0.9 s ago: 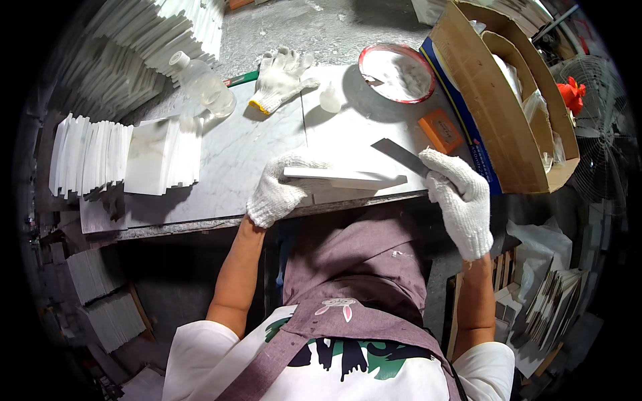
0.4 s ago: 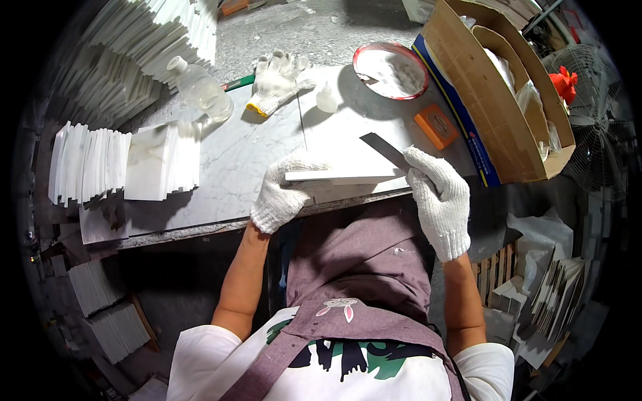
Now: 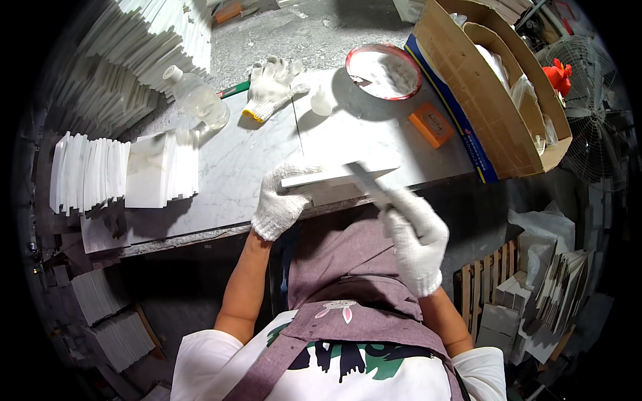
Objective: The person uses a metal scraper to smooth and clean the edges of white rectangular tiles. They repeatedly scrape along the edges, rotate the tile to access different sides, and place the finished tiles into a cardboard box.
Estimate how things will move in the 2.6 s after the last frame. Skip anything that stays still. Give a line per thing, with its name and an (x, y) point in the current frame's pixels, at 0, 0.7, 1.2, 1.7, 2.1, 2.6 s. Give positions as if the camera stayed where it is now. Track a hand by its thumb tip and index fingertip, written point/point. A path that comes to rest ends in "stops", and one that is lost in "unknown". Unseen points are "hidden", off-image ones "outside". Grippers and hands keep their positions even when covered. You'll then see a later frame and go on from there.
white rectangular tile: (339, 177) (342, 199) (344, 205) (347, 208) (349, 209) (354, 212)
flat metal scraper blade: (369, 184) (393, 173) (383, 173) (380, 171) (389, 187) (389, 186)
left hand: (307, 199)/(319, 170) (327, 217)/(326, 201) (325, 229)/(326, 215) (322, 232)/(330, 221) (329, 233)/(333, 222) (333, 238)/(338, 228)
right hand: (388, 214)/(388, 191) (402, 197)/(388, 181) (395, 192)/(380, 179) (392, 190)/(379, 179) (400, 207)/(386, 193) (402, 203)/(387, 192)

